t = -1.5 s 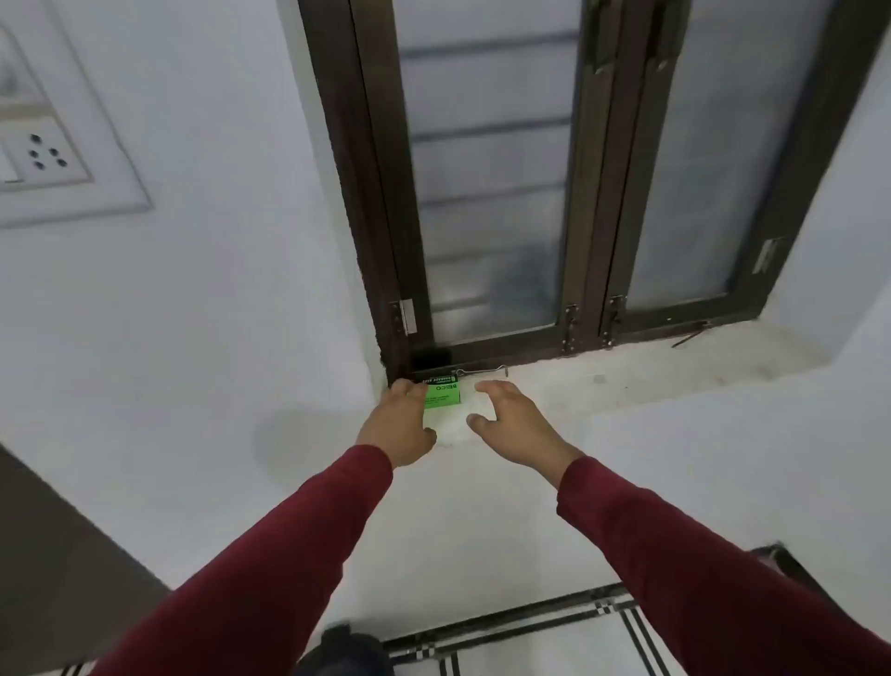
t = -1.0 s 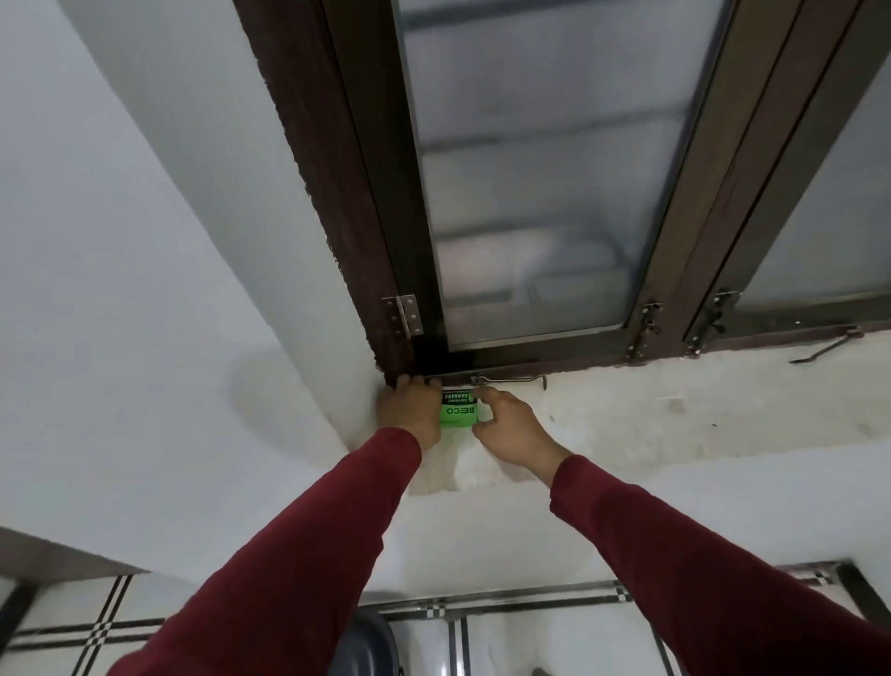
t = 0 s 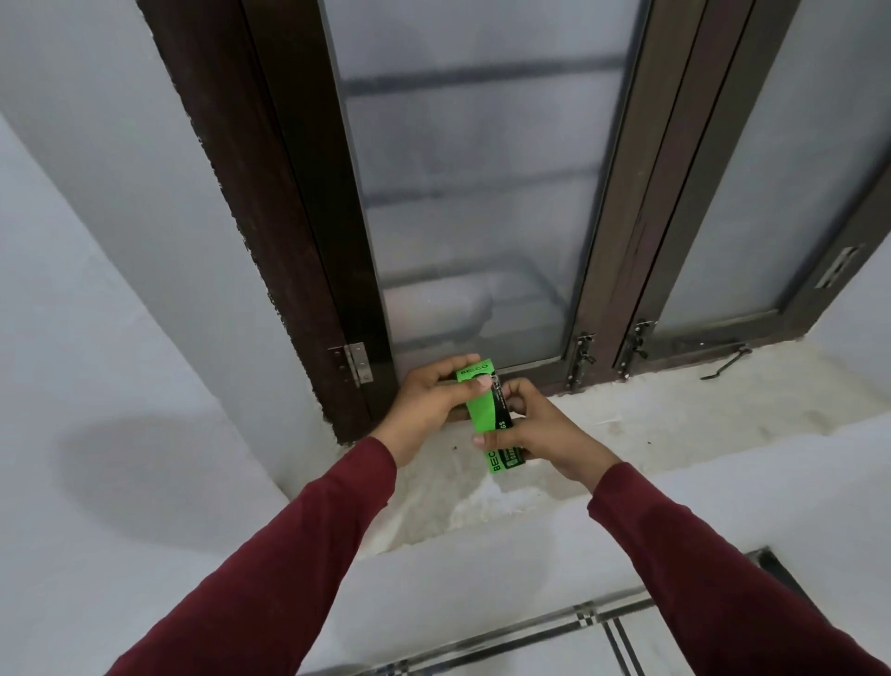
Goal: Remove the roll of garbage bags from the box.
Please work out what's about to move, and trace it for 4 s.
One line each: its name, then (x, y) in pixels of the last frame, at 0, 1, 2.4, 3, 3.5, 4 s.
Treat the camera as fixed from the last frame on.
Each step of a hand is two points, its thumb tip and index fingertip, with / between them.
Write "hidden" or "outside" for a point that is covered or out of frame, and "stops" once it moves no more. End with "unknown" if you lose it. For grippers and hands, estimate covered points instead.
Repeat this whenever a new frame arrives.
green and black cardboard box: (491, 415) (502, 420) (487, 422) (474, 404) (481, 382) (498, 367)
left hand: (485, 380)/(483, 358) (483, 381)/(519, 366) (482, 341)/(473, 339) (484, 386)/(475, 365) (478, 411)/(499, 350) (484, 372)/(506, 323)
right hand: (475, 445)/(494, 407) (482, 456)/(495, 366) (462, 446)/(477, 366) (505, 368)/(495, 375) (520, 386)/(504, 380) (535, 379)/(522, 387)

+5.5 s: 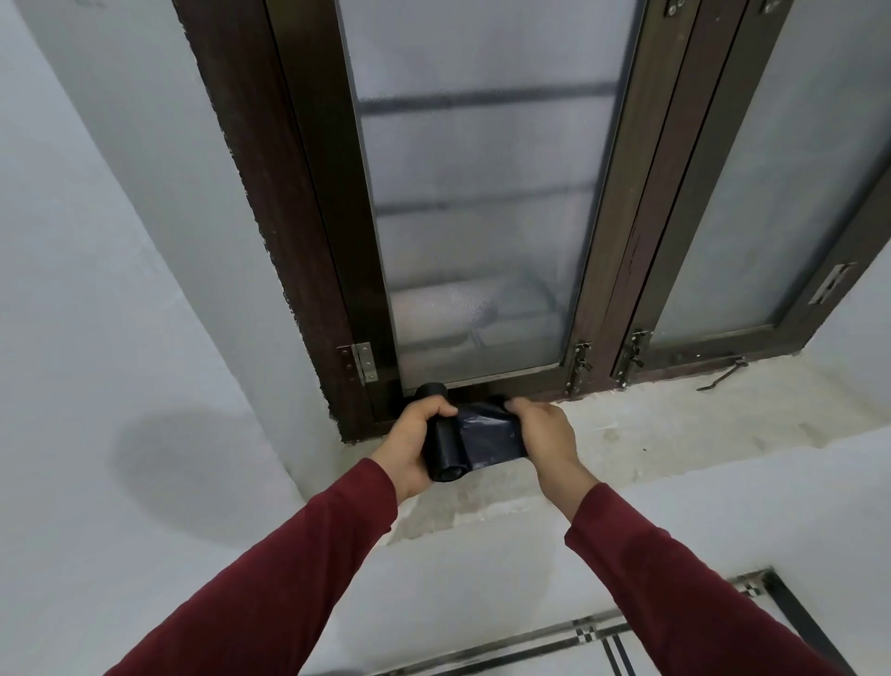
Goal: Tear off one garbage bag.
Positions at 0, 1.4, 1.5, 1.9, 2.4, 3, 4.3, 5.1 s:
roll of black garbage bags: (441, 433) (456, 443) (451, 445) (452, 446) (447, 447) (442, 452) (431, 461) (436, 470)
single black garbage bag: (493, 432) (513, 445) (511, 446) (505, 441) (505, 444) (505, 450) (495, 458) (490, 467)
left hand: (460, 415)/(466, 417) (477, 434)/(486, 429) (469, 434)/(482, 430) (467, 422)/(480, 425) (460, 416)/(479, 422) (448, 441)/(468, 429) (436, 443)/(456, 435) (462, 444)/(458, 437)
right hand: (505, 403)/(503, 411) (539, 433)/(503, 416) (535, 430)/(510, 425) (497, 426)/(513, 431) (522, 429)/(498, 427) (501, 431)/(504, 423) (495, 438)/(479, 422) (467, 438)/(481, 433)

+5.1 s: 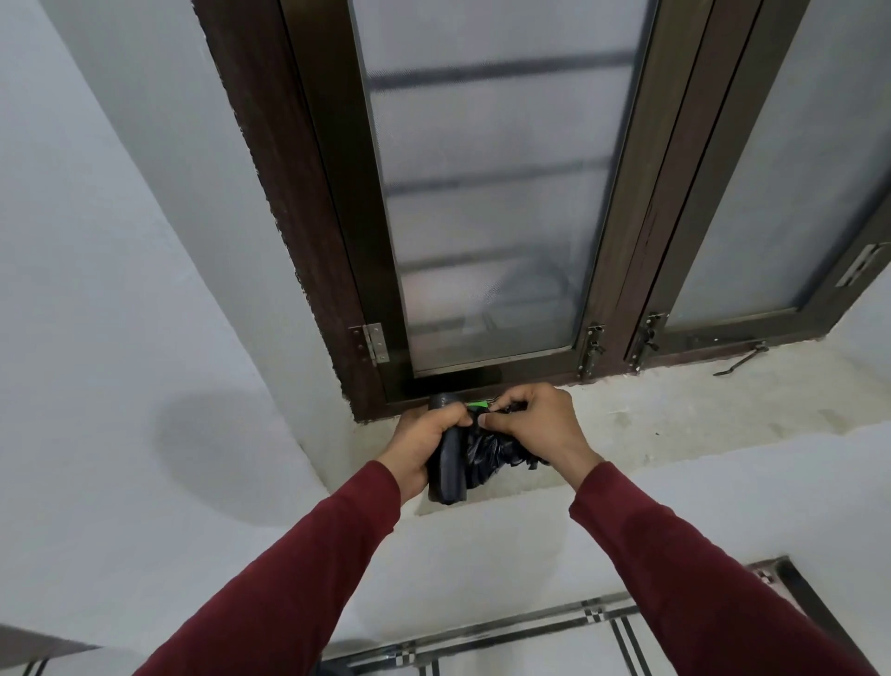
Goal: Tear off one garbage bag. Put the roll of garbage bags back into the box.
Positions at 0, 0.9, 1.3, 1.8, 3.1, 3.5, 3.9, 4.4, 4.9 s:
roll of black garbage bags: (447, 450) (443, 443) (430, 423) (452, 426) (469, 404) (489, 393) (502, 395) (496, 383) (506, 375)
single black garbage bag: (500, 449) (480, 429) (519, 444) (505, 417) (543, 401) (652, 425) stops
left hand: (473, 426)/(469, 419) (466, 419)/(487, 408) (448, 395)/(444, 391) (476, 400)/(490, 399) (470, 382)/(460, 369) (474, 384)/(465, 372) (486, 381)/(480, 369) (474, 353)/(468, 356) (466, 347)/(465, 357)
right hand: (479, 420)/(492, 416) (506, 405)/(508, 395) (486, 405)/(480, 457) (515, 366)/(508, 370) (568, 411)/(552, 406) (544, 386)/(534, 372) (515, 397)/(515, 381) (573, 371)/(572, 361) (501, 394)/(508, 358)

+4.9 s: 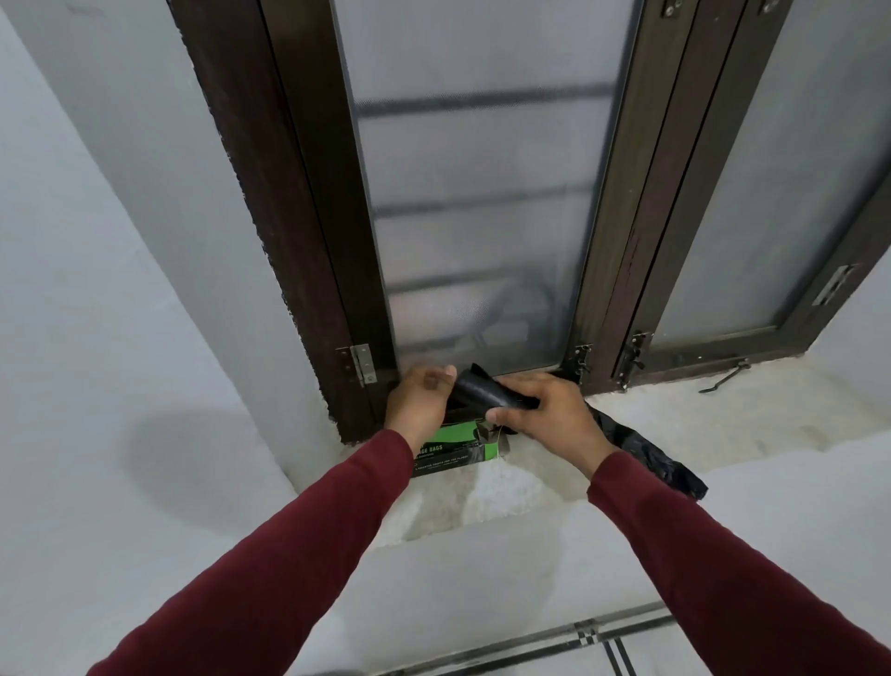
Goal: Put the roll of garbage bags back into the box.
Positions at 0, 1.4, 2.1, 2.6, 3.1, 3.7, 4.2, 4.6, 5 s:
green and black cardboard box: (451, 446) (432, 460) (425, 469) (430, 469) (433, 468) (431, 464) (432, 463) (434, 468) (433, 472)
roll of black garbage bags: (494, 396) (480, 403) (467, 413) (459, 434) (457, 436) (449, 433) hidden hidden hidden
left hand: (454, 368)/(453, 378) (436, 419)/(432, 408) (452, 456)/(436, 401) (458, 457)/(438, 406) (458, 455)/(441, 406) (447, 466)/(437, 408) (444, 435)/(441, 431) (449, 458)/(423, 431) (447, 458)/(424, 414)
right hand: (489, 415)/(496, 379) (472, 389)/(480, 382) (478, 417)/(455, 387) (458, 414)/(462, 409) (451, 418)/(451, 406) (475, 401)/(465, 381) (449, 405)/(449, 404) (423, 433)/(436, 415) (422, 435)/(435, 431)

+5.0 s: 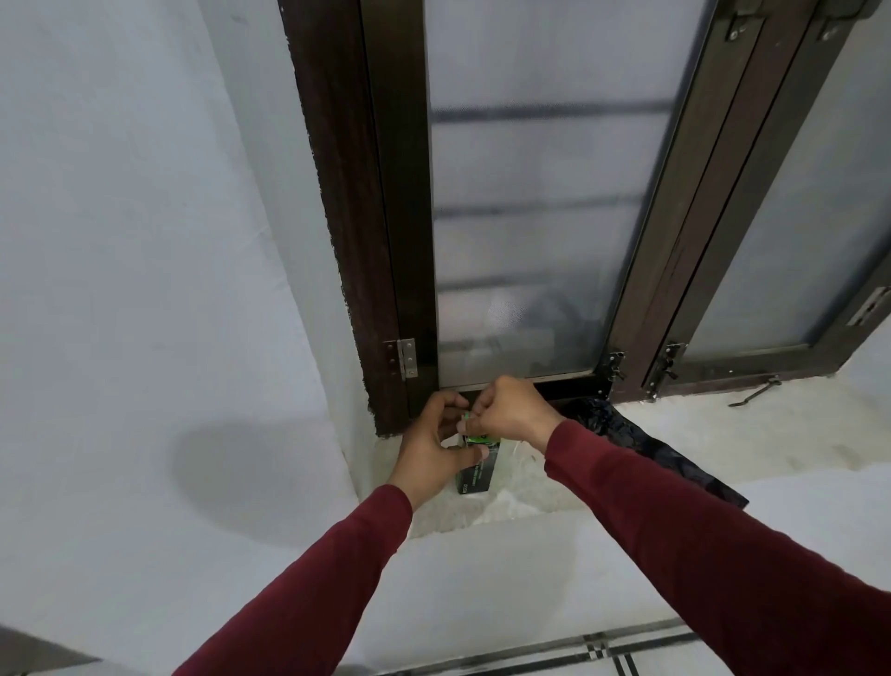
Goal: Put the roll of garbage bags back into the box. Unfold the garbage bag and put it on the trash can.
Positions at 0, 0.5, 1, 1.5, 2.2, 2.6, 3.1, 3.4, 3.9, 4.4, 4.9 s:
green and black cardboard box: (479, 461) (472, 455) (440, 446) (425, 460) stops
single black garbage bag: (643, 443) (643, 443) (643, 443) (706, 421) (763, 403) outside hidden hidden hidden hidden hidden
left hand: (488, 451)/(467, 407) (458, 407)/(435, 425) (397, 445)/(401, 442) (508, 416)/(512, 413) (546, 383)/(524, 362) (545, 522)/(539, 515) (445, 645)/(422, 644) outside outside outside outside
right hand: (463, 428)/(475, 425) (493, 469)/(488, 439) (473, 447)/(471, 434) (578, 433)/(563, 402) (586, 474)/(578, 471) (592, 473)/(560, 486) outside outside outside outside outside

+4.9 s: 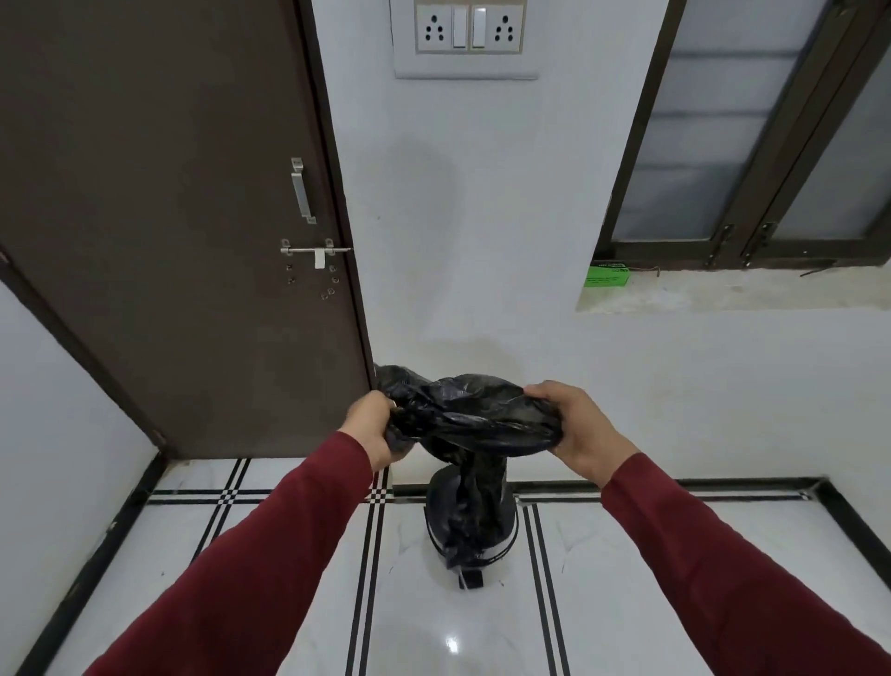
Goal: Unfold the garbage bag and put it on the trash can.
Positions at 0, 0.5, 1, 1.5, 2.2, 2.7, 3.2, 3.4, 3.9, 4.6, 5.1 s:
single black garbage bag: (471, 429) (506, 419) (526, 357) (514, 387) (505, 382) (486, 473) (463, 468) (454, 465) (461, 469) (472, 495) (472, 508)
left hand: (391, 419)/(401, 406) (441, 400)/(425, 354) (443, 385)/(430, 342) (432, 392)/(418, 342) (426, 448)/(424, 398) (407, 466)/(404, 442) (388, 460)/(391, 440) (380, 458)/(383, 438) (396, 464)/(399, 443) (432, 514)/(430, 484) (437, 498)/(438, 481)
right hand: (529, 397)/(524, 398) (565, 411)/(566, 389) (596, 369)/(632, 301) (597, 395)/(609, 338) (585, 444)/(572, 411) (548, 429)/(543, 417) (519, 449)/(522, 451) (512, 443)/(504, 437) (526, 457)/(519, 439) (523, 510)/(514, 487) (508, 501)/(499, 488)

